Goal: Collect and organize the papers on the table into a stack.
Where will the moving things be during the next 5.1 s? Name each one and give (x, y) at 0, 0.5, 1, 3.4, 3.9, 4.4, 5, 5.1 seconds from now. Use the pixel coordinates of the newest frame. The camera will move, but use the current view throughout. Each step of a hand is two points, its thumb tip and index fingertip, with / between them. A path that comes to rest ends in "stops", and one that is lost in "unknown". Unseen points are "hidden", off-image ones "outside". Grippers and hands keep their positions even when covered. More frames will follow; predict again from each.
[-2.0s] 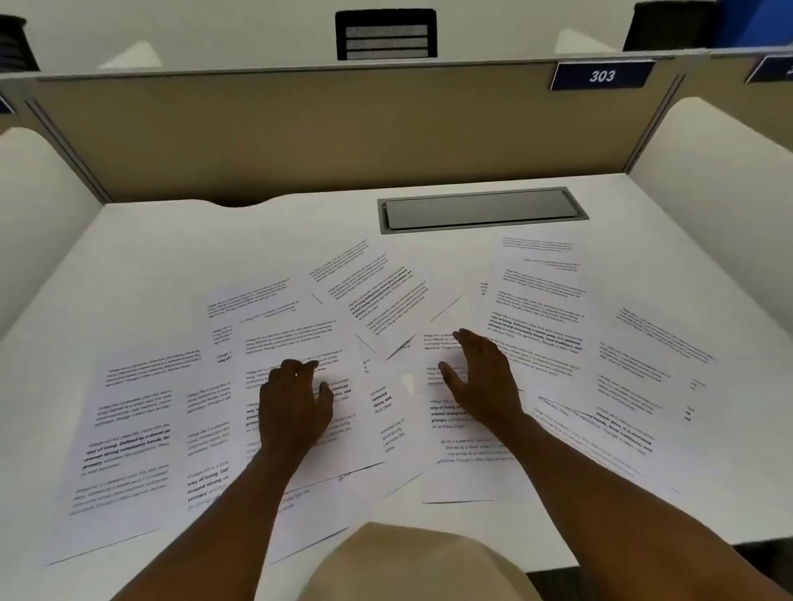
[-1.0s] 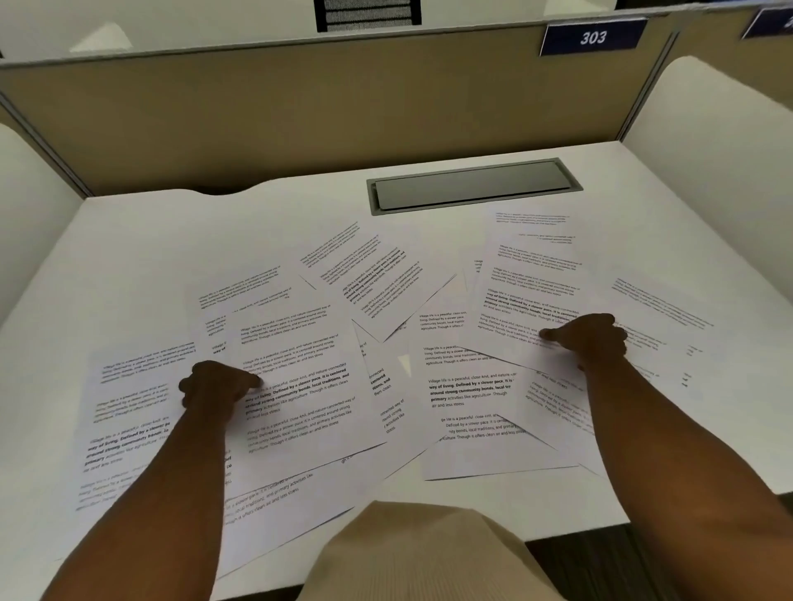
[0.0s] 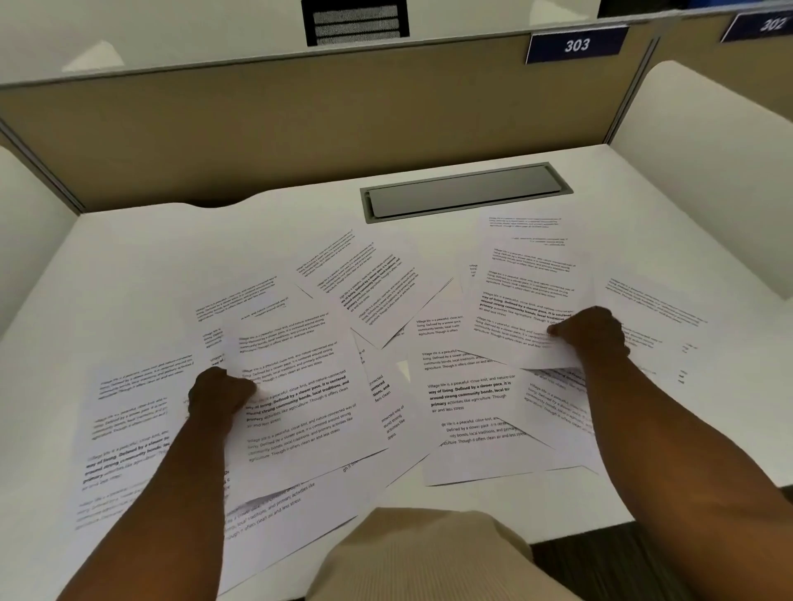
printed paper sheet: (304, 397) (302, 350) (324, 351) hidden hidden hidden hidden hidden
printed paper sheet: (528, 304) (528, 221) (407, 238) (391, 302) (409, 277) hidden hidden hidden
printed paper sheet: (131, 444) hidden hidden (10, 284) (249, 268) (332, 334) (336, 333) (342, 320)
left hand: (263, 391)/(243, 386) (248, 348)/(247, 332) (286, 317)/(290, 301) outside (196, 258)/(193, 241) (285, 338)/(271, 327) (287, 346)/(279, 327) (277, 342)/(270, 326)
right hand: (548, 331)/(591, 328) (590, 225)/(595, 231) (482, 258)/(480, 260) (442, 328)/(439, 312) (429, 329)/(424, 310) (410, 332)/(405, 317) (416, 335)/(409, 319) (420, 326)/(413, 312)

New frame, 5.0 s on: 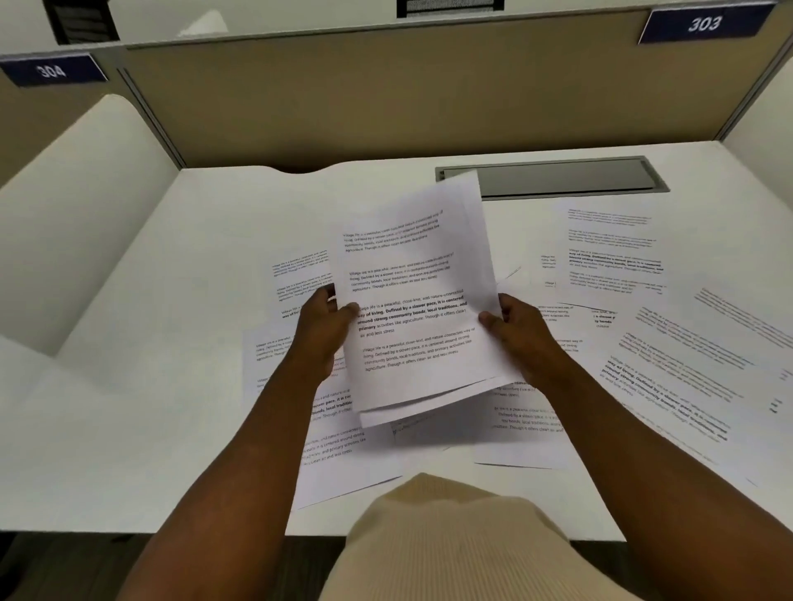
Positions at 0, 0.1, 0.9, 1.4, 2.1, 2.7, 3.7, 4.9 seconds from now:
printed paper sheet: (411, 297) (418, 286) (449, 268) (474, 262) hidden hidden hidden hidden
printed paper sheet: (328, 427) (328, 427) (315, 404) (324, 290) (429, 249) (486, 287) (555, 277) (490, 280)
printed paper sheet: (691, 378) (691, 378) (691, 378) (691, 378) (691, 378) (691, 378) (693, 386) (553, 229)
left hand: (356, 307)/(350, 288) (348, 302)/(342, 286) (288, 380)/(247, 374) (268, 226)/(263, 220) (343, 234)/(343, 235) (396, 301)/(397, 274) (439, 281)/(441, 264) (432, 263)/(436, 244)
right hand: (482, 314)/(476, 299) (487, 307)/(481, 292) (511, 298)/(511, 283) (531, 297)/(530, 282) (484, 301)/(481, 285) (534, 302)/(519, 310) (673, 420)/(776, 447) (629, 252)/(634, 265)

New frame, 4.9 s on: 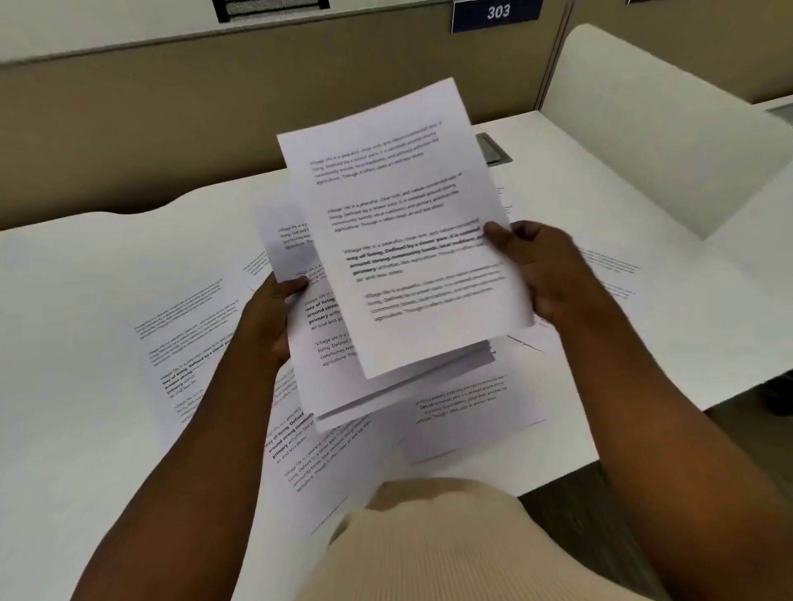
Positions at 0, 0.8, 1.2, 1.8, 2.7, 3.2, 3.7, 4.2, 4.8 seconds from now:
printed paper sheet: (403, 229) (382, 324) (366, 309) (363, 306) (351, 319) (355, 322) (322, 348) hidden hidden
printed paper sheet: (607, 275) (607, 275) (584, 299) (593, 297) (579, 284) (548, 172) (372, 205) (312, 305) (337, 289)
left hand: (311, 282)/(312, 260) (326, 314)/(320, 298) (312, 302)/(306, 283) (310, 301)/(305, 281) (297, 317)/(291, 296) (303, 318)/(297, 295) (300, 291)/(298, 277) (286, 292)/(300, 280) (201, 379)/(181, 379)
right hand: (482, 230)/(490, 240) (434, 292)/(435, 293) (569, 328)/(608, 321) (579, 329)/(650, 335) (612, 290)/(627, 290) (586, 160)/(593, 150) (468, 212)/(463, 208) (414, 312)/(412, 299) (430, 315)/(427, 295)

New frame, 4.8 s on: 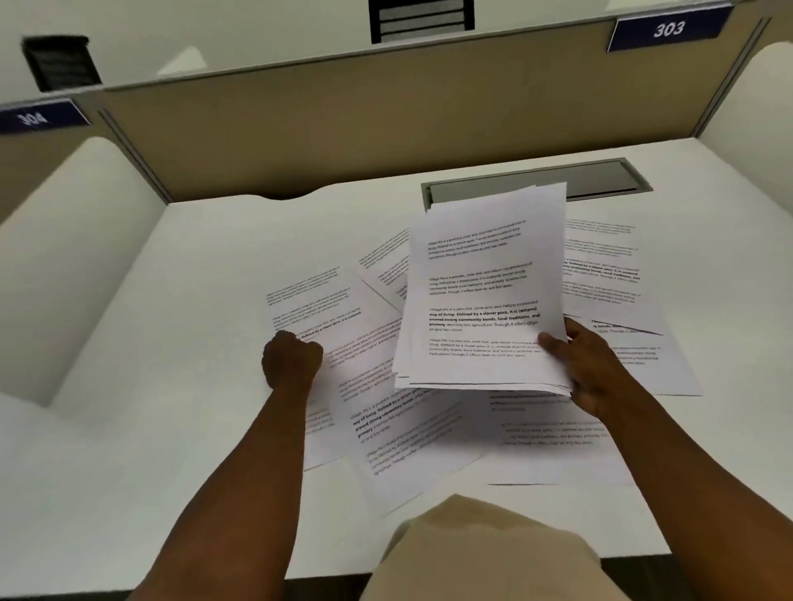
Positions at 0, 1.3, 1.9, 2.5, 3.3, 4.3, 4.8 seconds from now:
printed paper sheet: (483, 295) (486, 297) (525, 275) hidden hidden hidden hidden
printed paper sheet: (316, 325) (281, 242) (417, 221) (436, 284) (464, 282) (471, 284) (507, 278)
printed paper sheet: hidden (311, 403) (311, 403) (311, 403) (313, 378) (265, 230) (366, 240)
left hand: (312, 351)/(295, 346) (240, 238)/(233, 246) (333, 221)/(327, 227) (374, 297)/(362, 273) (309, 380)/(265, 372) (215, 213)/(205, 215) (313, 236)/(309, 227)
right hand: (536, 339)/(535, 318) (533, 339)/(535, 319) (515, 329)/(514, 309) (521, 302)/(501, 296) (521, 333)/(523, 312) (523, 335)/(527, 313) (520, 337)/(519, 317)

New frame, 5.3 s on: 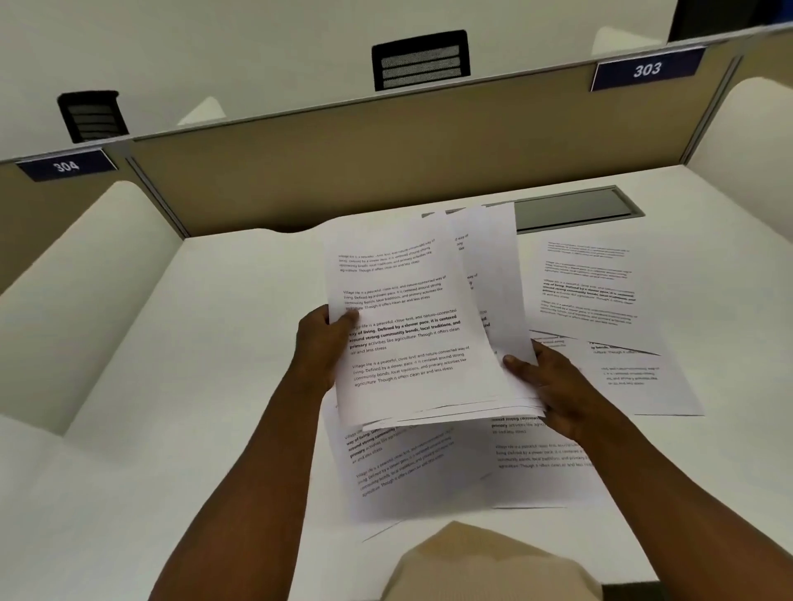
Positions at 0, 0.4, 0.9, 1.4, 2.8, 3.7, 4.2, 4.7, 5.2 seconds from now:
printed paper sheet: (406, 320) (424, 323) (411, 318) (406, 313) (430, 307) hidden hidden hidden hidden
printed paper sheet: (634, 379) (634, 379) (634, 379) (630, 374) (742, 153) (457, 314) (454, 331) (434, 320) (435, 317)
printed paper sheet: (592, 288) (592, 288) (592, 288) (592, 288) (592, 288) (592, 288) (592, 288) (606, 280) (607, 275)
left hand: (356, 314)/(357, 308) (372, 326)/(374, 310) (368, 332)/(369, 313) (359, 325)/(360, 307) (382, 315)/(382, 297) (365, 296)/(400, 303) (403, 348)/(399, 326) (386, 336)/(382, 315) (385, 331)/(381, 310)
right hand: (504, 359)/(498, 340) (503, 351)/(489, 337) (531, 336)/(520, 340) (629, 375)/(690, 365) outside (525, 320)/(531, 299) (512, 337)/(511, 322) (631, 318)/(689, 313) (670, 287)/(679, 285)

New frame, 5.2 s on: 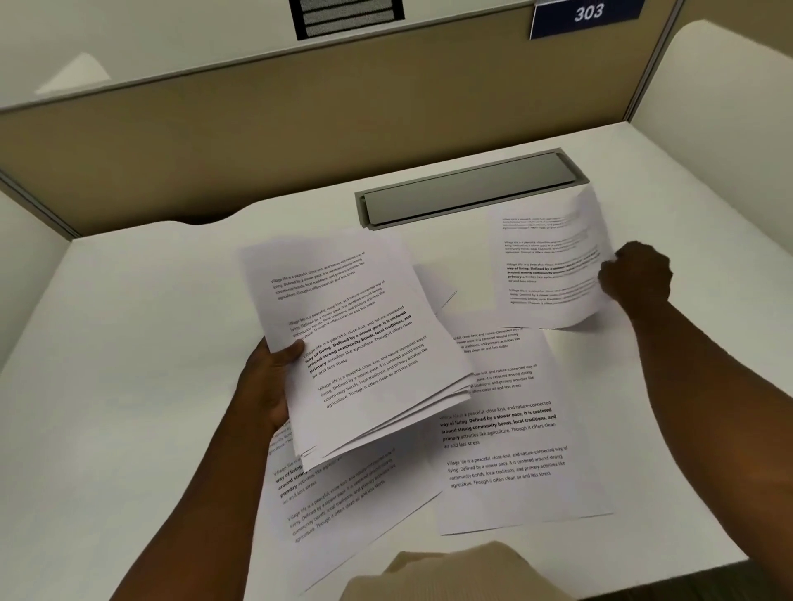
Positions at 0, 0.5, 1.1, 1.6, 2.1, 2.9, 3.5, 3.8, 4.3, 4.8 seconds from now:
printed paper sheet: (551, 260) (477, 169) (372, 314) (413, 272) (416, 284) (424, 278) (404, 285) hidden hidden hidden
printed paper sheet: (337, 483) (337, 483) (337, 483) (337, 483) (322, 461) (142, 404) (298, 337) (307, 344) (316, 365) (305, 362)
left hand: (308, 349)/(302, 324) (313, 344)/(306, 321) (314, 320)/(325, 307) (294, 368)/(267, 365) (302, 435)/(227, 439) (121, 299)/(119, 292) (246, 298)/(243, 295) (259, 320)/(252, 302) (286, 371)/(286, 346) (273, 359)/(270, 332)
right hand: (615, 270)/(624, 265) (555, 200)/(557, 207) (444, 333)/(443, 321) (472, 313)/(473, 293) (473, 321)/(473, 303) (479, 318)/(481, 299) (427, 346)/(418, 324) (424, 350)/(413, 331) (432, 343)/(421, 345) (513, 377)/(571, 343)

